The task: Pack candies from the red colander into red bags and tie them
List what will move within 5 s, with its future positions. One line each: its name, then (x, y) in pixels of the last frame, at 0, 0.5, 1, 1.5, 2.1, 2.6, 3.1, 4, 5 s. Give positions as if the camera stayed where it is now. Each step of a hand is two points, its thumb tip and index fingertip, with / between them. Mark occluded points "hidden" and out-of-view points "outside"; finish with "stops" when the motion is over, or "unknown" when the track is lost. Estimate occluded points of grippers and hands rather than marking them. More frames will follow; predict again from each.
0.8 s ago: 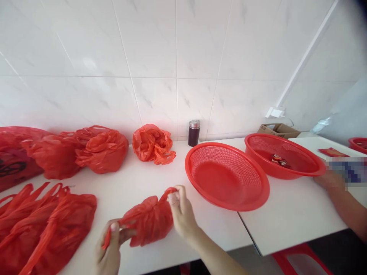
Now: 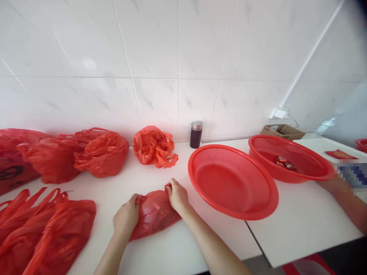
red plastic candy bag: (154, 214) (155, 215) (157, 222) (148, 223) (75, 258) outside hidden outside hidden
left hand: (138, 198)/(140, 201) (133, 208)/(137, 211) (127, 226)/(122, 217) (137, 210)/(138, 209) (89, 222)/(88, 220) (29, 238)/(37, 233) unknown
right hand: (169, 187)/(168, 187) (175, 185)/(174, 184) (178, 180)/(178, 181) (180, 179)/(179, 178) (175, 183)/(176, 183) (172, 187)/(174, 186) outside/(74, 274) outside outside

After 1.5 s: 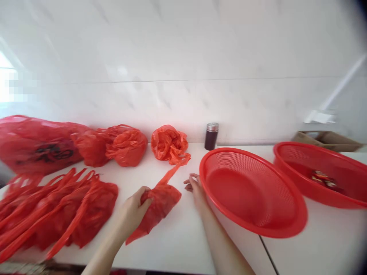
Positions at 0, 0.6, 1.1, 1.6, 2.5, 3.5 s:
red plastic candy bag: (156, 208) (102, 221) (45, 241) hidden outside outside
left hand: (150, 199)/(151, 198) (113, 199)/(113, 198) (76, 200)/(80, 199) outside outside (6, 274)/outside
right hand: (191, 177)/(191, 177) (186, 181)/(187, 181) (183, 184)/(185, 184) (105, 250)/(100, 237) outside/(57, 267) outside

